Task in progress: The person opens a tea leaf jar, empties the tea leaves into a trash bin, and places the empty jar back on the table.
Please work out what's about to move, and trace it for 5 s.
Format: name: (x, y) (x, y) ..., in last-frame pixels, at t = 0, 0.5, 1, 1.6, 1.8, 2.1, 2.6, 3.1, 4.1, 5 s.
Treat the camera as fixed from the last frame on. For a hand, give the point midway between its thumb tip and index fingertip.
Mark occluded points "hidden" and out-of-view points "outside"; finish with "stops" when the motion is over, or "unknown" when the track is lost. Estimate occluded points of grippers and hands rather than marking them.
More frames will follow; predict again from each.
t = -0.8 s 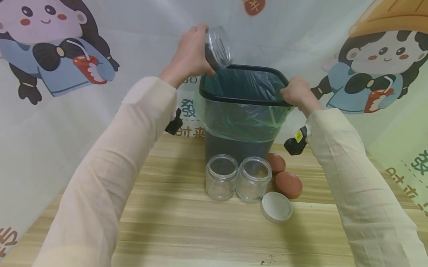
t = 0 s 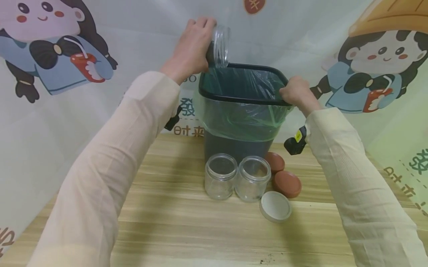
short clear tea jar: (215, 47) (220, 48) (221, 50) (223, 49) (224, 49) (224, 49) (224, 50) (224, 51) (227, 51) (229, 57)
left hand: (207, 51) (209, 48) (211, 47) (213, 45) (214, 45) (216, 45) (218, 41) (223, 42) (225, 43) (231, 50)

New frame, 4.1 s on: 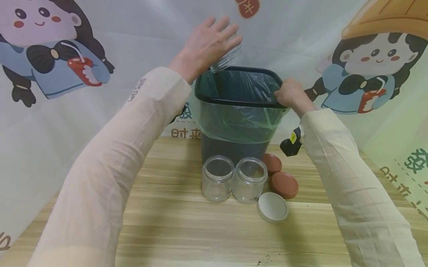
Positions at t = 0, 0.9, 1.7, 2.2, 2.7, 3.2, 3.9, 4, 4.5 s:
short clear tea jar: (223, 54) (225, 60) (227, 70) (227, 76) (228, 74) (227, 64) (221, 57) (220, 56) (213, 52)
left hand: (220, 46) (226, 53) (223, 69) (223, 76) (224, 76) (225, 58) (213, 61) (212, 61) (207, 60)

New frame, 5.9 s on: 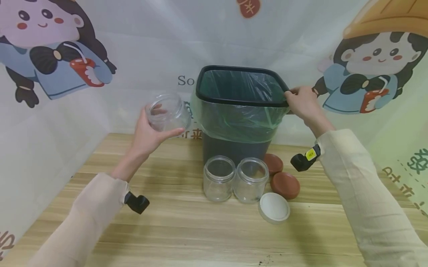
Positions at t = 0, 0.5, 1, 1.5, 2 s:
short clear tea jar: (169, 115) (183, 156) (186, 177) (189, 181) (189, 181)
left hand: (170, 117) (182, 155) (183, 174) (185, 180) unknown

